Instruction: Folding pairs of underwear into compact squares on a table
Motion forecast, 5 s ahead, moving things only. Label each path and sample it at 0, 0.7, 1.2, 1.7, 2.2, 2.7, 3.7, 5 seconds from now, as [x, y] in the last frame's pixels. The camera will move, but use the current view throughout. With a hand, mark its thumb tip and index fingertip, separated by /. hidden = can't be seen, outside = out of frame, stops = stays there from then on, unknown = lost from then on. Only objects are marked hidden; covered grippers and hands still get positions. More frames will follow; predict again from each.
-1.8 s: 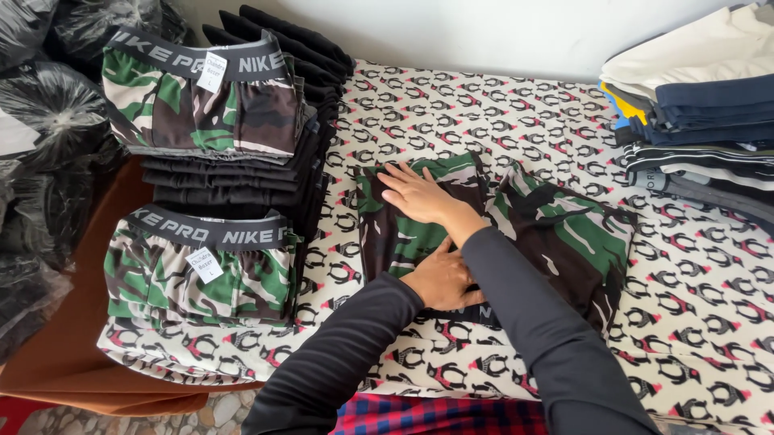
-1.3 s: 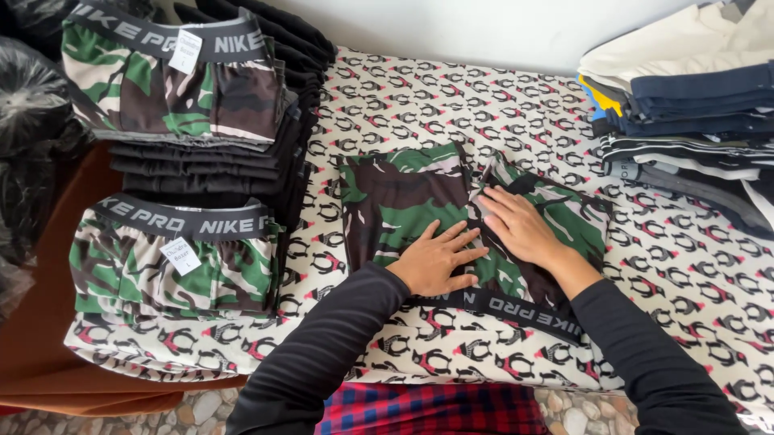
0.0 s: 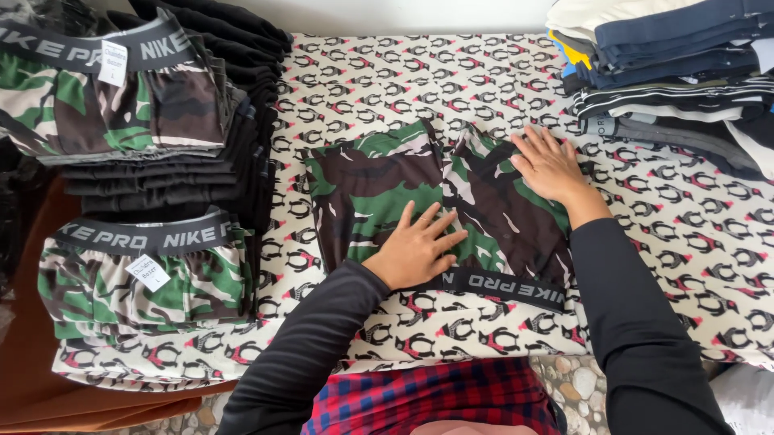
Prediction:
green camouflage boxer briefs: [443, 213] [443, 213] [446, 213] [445, 212] [428, 213] [427, 213] stops
left hand: [453, 259]/[463, 232] [557, 320]/[564, 290] [558, 309]/[566, 295] [546, 311]/[552, 292] [472, 272]/[481, 265] [495, 281]/[485, 262] [506, 309]/[511, 272] [321, 212]/[297, 204]
right hand: [515, 156]/[513, 137] [518, 154]/[516, 137] [562, 175]/[589, 161] [549, 139]/[558, 130] [497, 148]/[499, 132] [489, 159]/[482, 147] [451, 176]/[457, 151] [426, 217]/[423, 189]

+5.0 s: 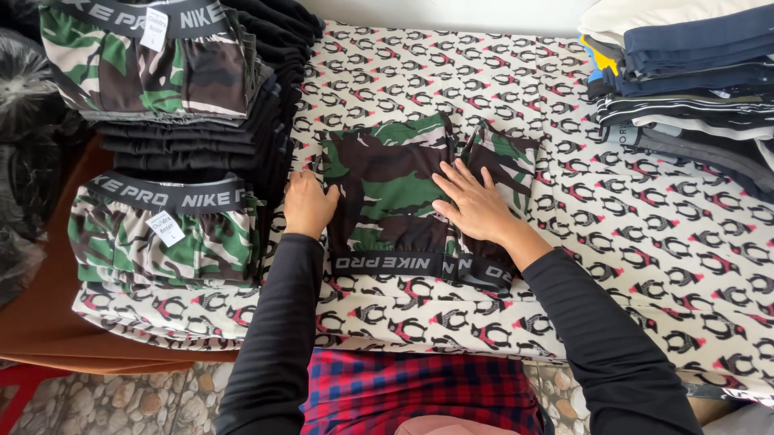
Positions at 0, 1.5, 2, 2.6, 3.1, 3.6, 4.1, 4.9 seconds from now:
green camouflage boxer briefs: [433, 203] [456, 202] [458, 203] [460, 203] [459, 202] [462, 202] [467, 201] [464, 196]
left hand: [334, 189]/[312, 180] [437, 197]/[438, 190] [440, 234]/[423, 237] [462, 254]/[434, 243] [463, 255]/[435, 241] [465, 257]/[442, 240] [477, 258]/[467, 212] [473, 255]/[467, 205]
right hand: [435, 204]/[436, 177] [465, 179]/[463, 171] [458, 215]/[486, 223] [466, 188]/[475, 195] [461, 156]/[460, 140] [448, 133]/[454, 129] [451, 124]/[456, 110] [412, 109]/[417, 109]

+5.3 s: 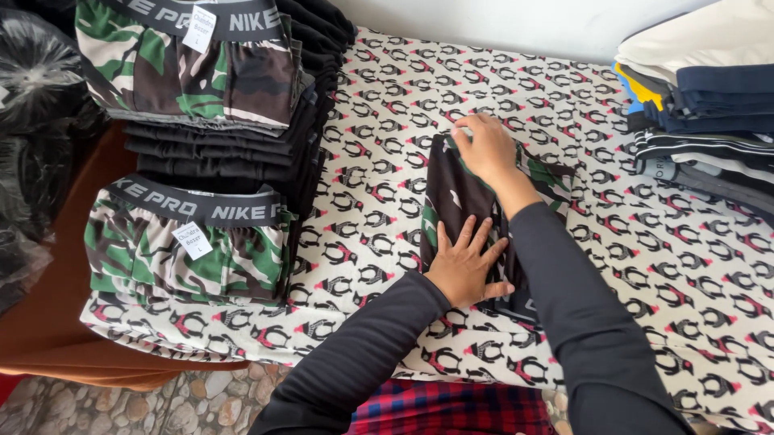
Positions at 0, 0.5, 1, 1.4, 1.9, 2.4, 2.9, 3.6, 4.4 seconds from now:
left hand: [511, 288]/[501, 240] [509, 282]/[503, 241] [509, 284]/[513, 256] [510, 295]/[510, 256] [498, 312]/[505, 282] [504, 316]/[505, 288] [497, 318]/[501, 290] [458, 274]/[471, 271] [465, 309]/[477, 281]
right hand: [457, 134]/[458, 130] [524, 205]/[516, 188] [508, 205]/[511, 179] [517, 276]/[518, 247] [531, 319]/[537, 303] [545, 324]/[540, 313] [530, 325]/[549, 324] [527, 322]/[526, 304] [513, 329]/[514, 304]

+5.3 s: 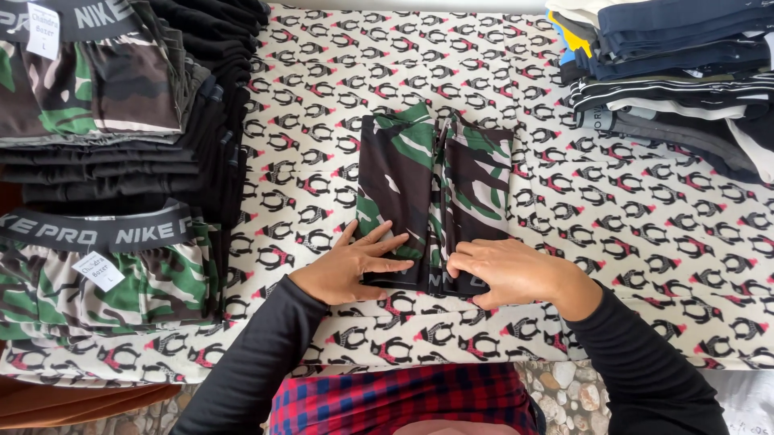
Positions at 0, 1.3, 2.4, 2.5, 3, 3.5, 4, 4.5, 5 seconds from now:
green camouflage boxer briefs: [435, 203] [429, 247] [430, 208] stops
left hand: [386, 295]/[408, 265] [372, 292]/[389, 292] [376, 168]/[372, 168] [377, 163]/[370, 167] [375, 178]/[371, 159] [374, 172]/[370, 153] [410, 187]/[405, 167] [426, 212]/[412, 173] unknown
right hand: [480, 299]/[464, 277] [507, 311]/[485, 308] [485, 168]/[489, 162] [485, 168]/[489, 164] [483, 170]/[487, 165] [487, 161]/[495, 148] [445, 204]/[449, 171] [486, 163]/[486, 142] [481, 170]/[492, 159]

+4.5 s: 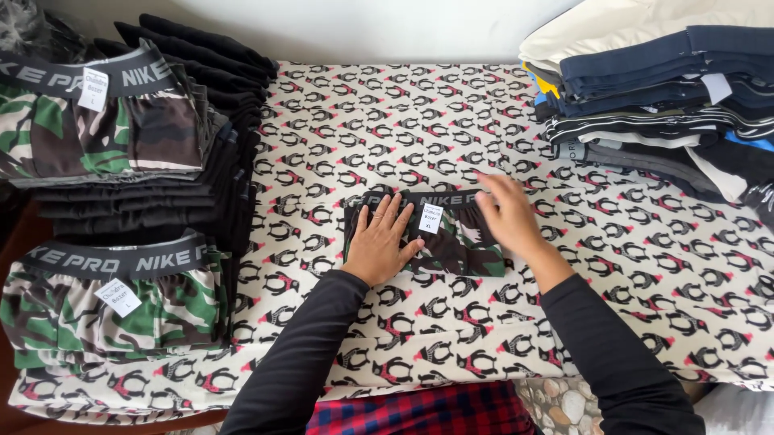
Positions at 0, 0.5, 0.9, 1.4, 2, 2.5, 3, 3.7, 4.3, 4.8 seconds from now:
right hand: [476, 194]/[475, 176] [472, 201]/[482, 191] [476, 193]/[480, 181] [440, 231]/[444, 202] [439, 262]/[446, 233] [483, 262]/[483, 265] [461, 244]/[456, 238] [441, 238]/[433, 235] [473, 204]/[468, 197] [475, 210]/[482, 194]

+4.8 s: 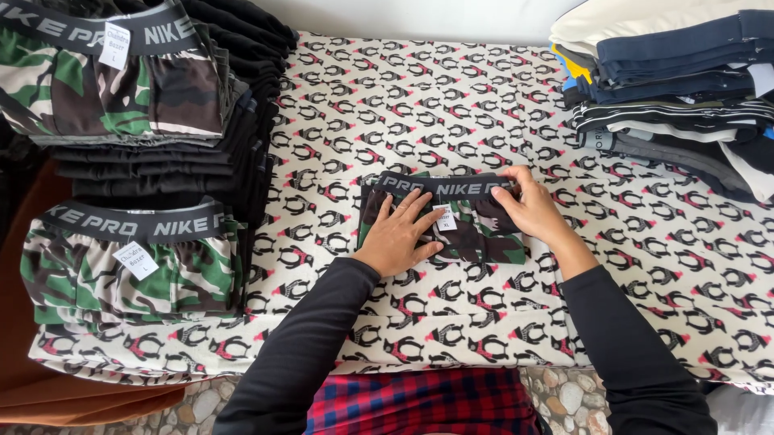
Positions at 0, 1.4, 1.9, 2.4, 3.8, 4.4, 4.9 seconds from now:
left hand: [442, 245]/[441, 210] [389, 187]/[389, 169] [419, 204]/[422, 175] [445, 230]/[429, 190] [445, 229]/[443, 196] [441, 229]/[430, 190] [409, 211]/[391, 183]
right hand: [494, 194]/[502, 179] [466, 201]/[457, 178] [465, 203]/[460, 180] [470, 198]/[465, 175] [499, 187]/[498, 173] [459, 212]/[458, 184] [461, 214]/[457, 189]

